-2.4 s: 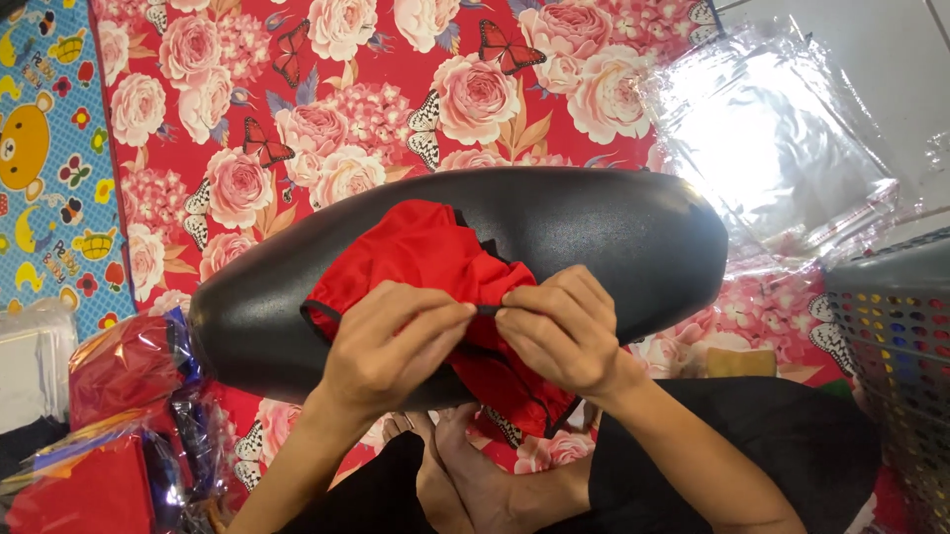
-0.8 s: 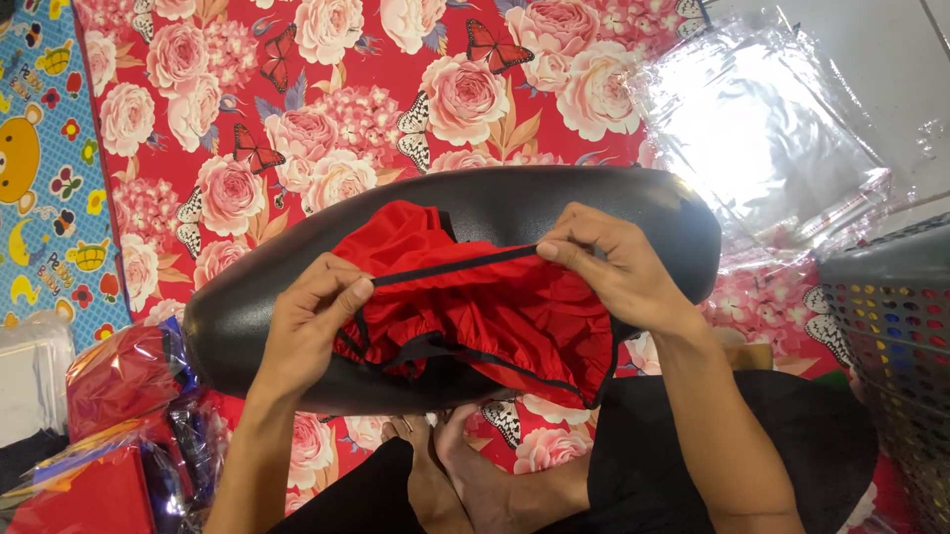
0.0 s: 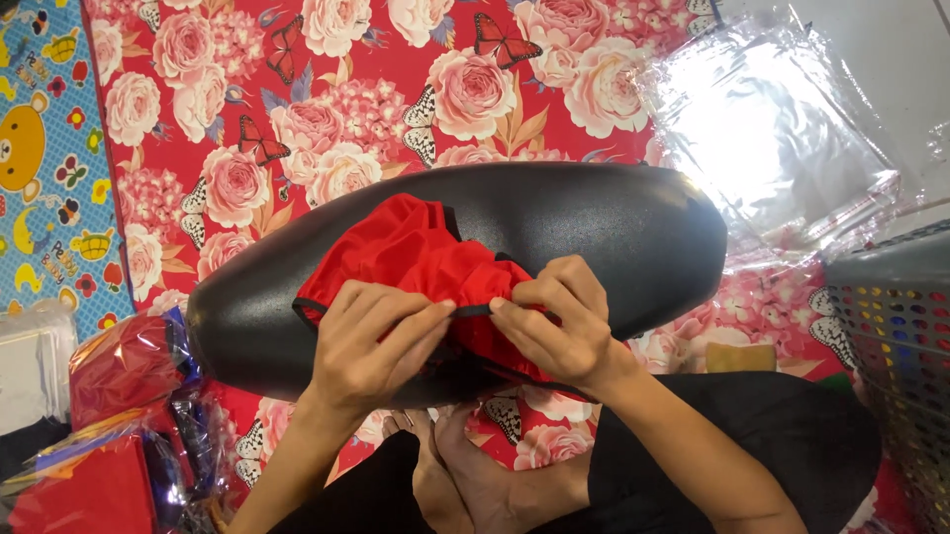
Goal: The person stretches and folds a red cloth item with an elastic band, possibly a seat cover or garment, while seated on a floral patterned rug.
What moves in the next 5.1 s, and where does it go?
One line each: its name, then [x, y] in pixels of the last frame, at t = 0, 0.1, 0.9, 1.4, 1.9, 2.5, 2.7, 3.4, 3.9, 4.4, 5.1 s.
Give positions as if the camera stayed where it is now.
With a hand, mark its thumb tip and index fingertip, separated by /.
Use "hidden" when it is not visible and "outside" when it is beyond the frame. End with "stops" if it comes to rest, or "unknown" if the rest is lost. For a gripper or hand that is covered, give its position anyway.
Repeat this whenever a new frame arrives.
red cloth seat cover with black elastic trim: [442, 282] [445, 290] [459, 293] [472, 297] [449, 289] [437, 282] [443, 290] [471, 289] [458, 290] [472, 298] [448, 288]
left hand: [442, 308]/[442, 308] [419, 293]/[421, 306] [399, 295]/[402, 288] [375, 277]/[384, 292] [416, 318]/[419, 310] [436, 299]/[438, 295] [410, 296]/[410, 300] [337, 267]/[329, 284] [401, 298]/[408, 290] [364, 285]/[374, 299] [425, 352]/[410, 321]
right hand: [491, 292]/[496, 304] [506, 275]/[507, 287] [525, 250]/[518, 249] [539, 248]/[523, 269] [508, 283]/[502, 275] [501, 281]/[505, 308] [524, 267]/[523, 280] [581, 211]/[581, 224] [533, 263]/[517, 257] [544, 260]/[537, 286] [530, 274]/[534, 281]

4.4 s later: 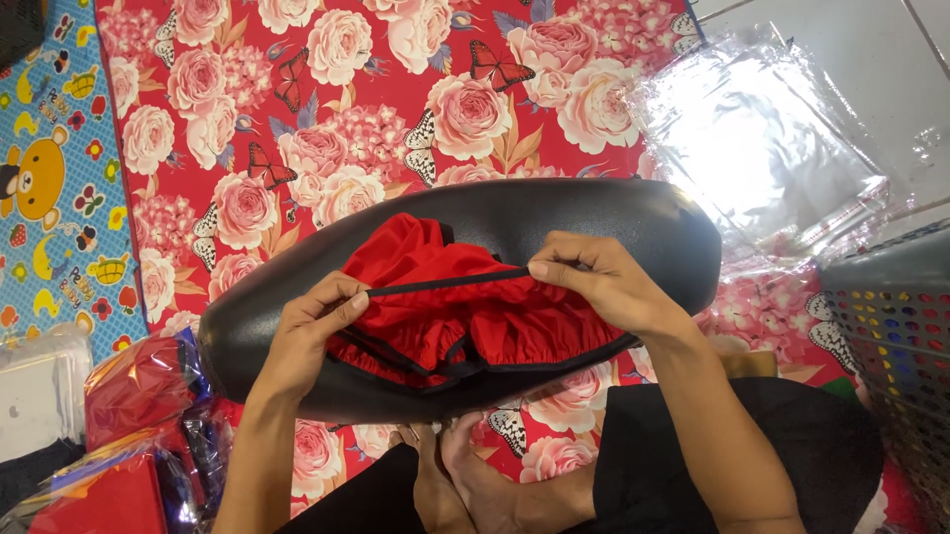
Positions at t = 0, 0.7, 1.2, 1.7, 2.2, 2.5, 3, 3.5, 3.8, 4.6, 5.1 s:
red cloth seat cover with black elastic trim: [468, 303] [441, 294] [443, 292] [448, 297] [447, 296] [445, 299] [439, 295] [442, 289] [433, 284] [503, 276] [479, 288]
left hand: [363, 293]/[374, 307] [422, 357]/[405, 327] [417, 308]/[416, 323] [351, 294]/[357, 310] [393, 306]/[402, 293] [370, 297]/[386, 316] [405, 330]/[400, 318] [436, 353]/[387, 369] [431, 335]/[431, 328] [374, 354]/[358, 351] [344, 301]/[354, 319]
right hand: [536, 263]/[530, 289] [521, 277]/[524, 284] [500, 292]/[503, 304] [535, 256]/[536, 264] [510, 260]/[509, 257] [521, 266]/[516, 295] [511, 291]/[501, 291] [504, 307]/[508, 309] [481, 330]/[485, 333] [609, 304]/[616, 321] [532, 244]/[532, 259]

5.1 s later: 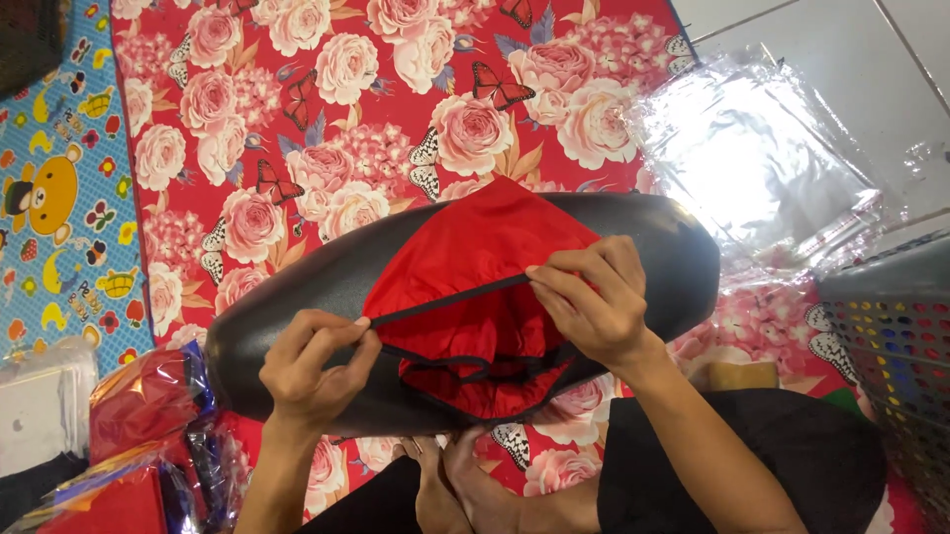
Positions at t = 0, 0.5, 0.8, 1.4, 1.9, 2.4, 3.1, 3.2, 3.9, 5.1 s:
red cloth seat cover with black elastic trim: [482, 297] [480, 299] [490, 300] [488, 300] [494, 292] [491, 293] [470, 299] [467, 299] [473, 303] [458, 281]
left hand: [353, 310]/[362, 327] [376, 310]/[378, 306] [393, 312]/[408, 322] [397, 323]/[403, 320] [428, 342]/[420, 304] [424, 318]/[422, 328] [350, 305]/[356, 325] [343, 304]/[350, 325] [401, 317]/[413, 322] [430, 302]/[431, 309]
right hand: [532, 254]/[533, 269] [540, 250]/[534, 254] [521, 274]/[520, 294] [531, 282]/[518, 288] [521, 274]/[525, 294] [498, 291]/[504, 311] [534, 257]/[533, 271] [536, 252]/[534, 267] [495, 290]/[489, 296] [475, 297]/[486, 305]

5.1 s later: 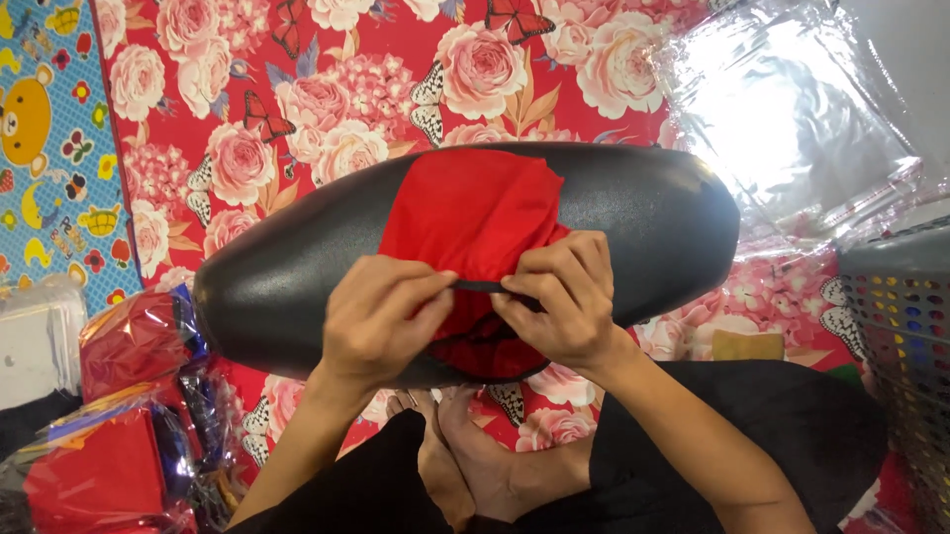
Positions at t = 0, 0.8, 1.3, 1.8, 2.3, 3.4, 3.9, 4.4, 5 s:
red cloth seat cover with black elastic trim: [475, 252] [485, 260] [485, 260] [481, 261] [475, 265] [477, 259] [484, 263] [488, 270] [467, 271]
left hand: [442, 273]/[443, 281] [347, 260]/[351, 280] [359, 256]/[355, 274] [398, 269]/[403, 265] [366, 256]/[384, 281] [478, 306]/[462, 295] [406, 284]/[413, 291] [364, 274]/[369, 285] [402, 292]/[408, 286]
right hand: [492, 271]/[504, 280] [607, 192]/[600, 210] [606, 190]/[598, 204] [549, 225]/[534, 214] [562, 217]/[561, 251] [509, 282]/[506, 288] [591, 212]/[589, 230] [615, 198]/[618, 217] [532, 253]/[527, 251]

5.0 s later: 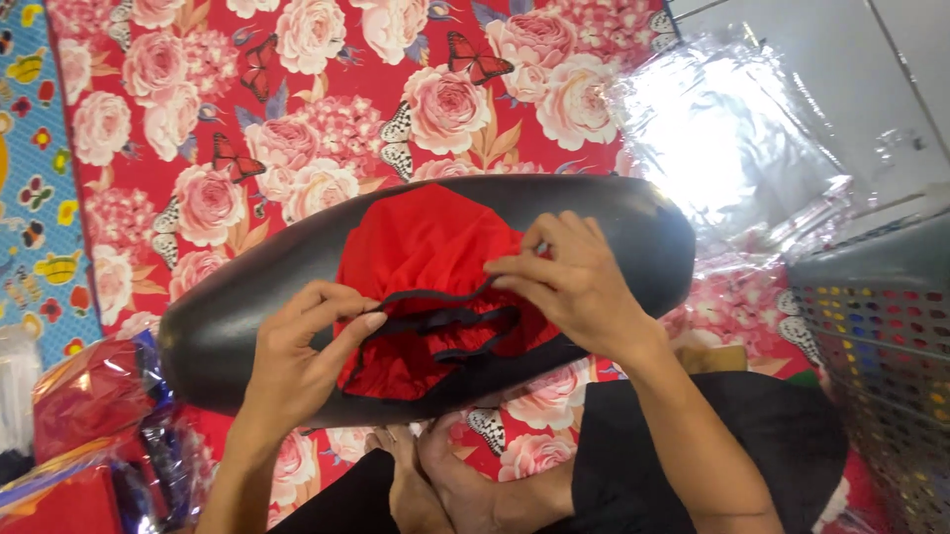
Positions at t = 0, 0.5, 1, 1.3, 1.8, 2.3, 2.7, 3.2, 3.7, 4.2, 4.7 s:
left hand: [375, 313]/[381, 307] [310, 293]/[334, 303] [340, 301]/[359, 301] [436, 329]/[427, 301] [361, 300]/[365, 323] [348, 299]/[342, 317] [371, 304]/[380, 316] [381, 322]/[385, 316] [450, 341]/[431, 304] [363, 293]/[374, 314] [335, 293]/[332, 307]
right hand: [500, 269]/[495, 267] [528, 268]/[526, 289] [502, 262]/[503, 273] [483, 290]/[494, 307] [528, 255]/[526, 267] [551, 238]/[551, 249] [517, 264]/[503, 274] [513, 270]/[501, 272] [491, 277]/[499, 297] [514, 254]/[504, 264] [534, 228]/[533, 236]

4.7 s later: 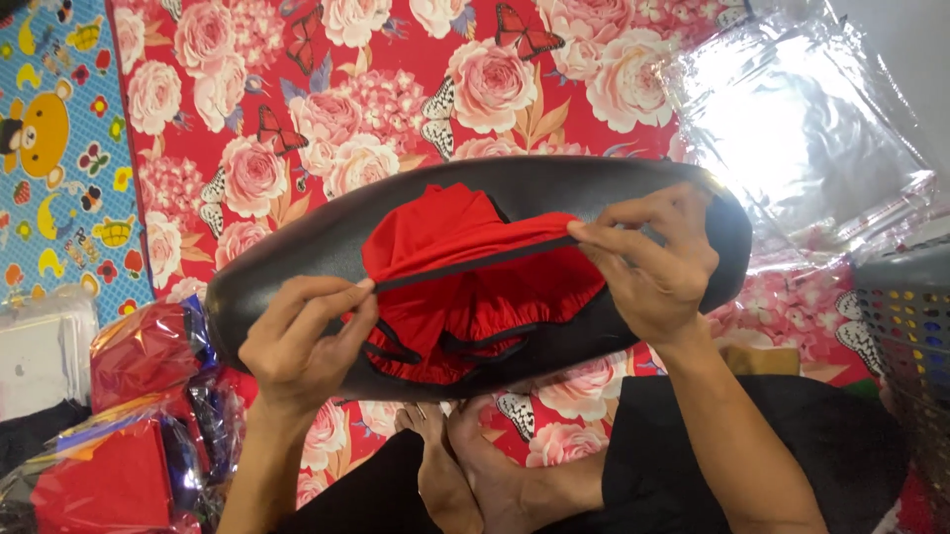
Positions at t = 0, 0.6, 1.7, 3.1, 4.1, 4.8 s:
left hand: [369, 275]/[366, 290] [397, 284]/[408, 284] [470, 299]/[470, 311] [427, 310]/[434, 300] [381, 279]/[393, 277] [485, 319]/[473, 306]
right hand: [575, 219]/[574, 227] [550, 243]/[540, 260] [507, 292]/[512, 303] [550, 266]/[537, 253] [536, 256]/[535, 248] [511, 300]/[516, 304]

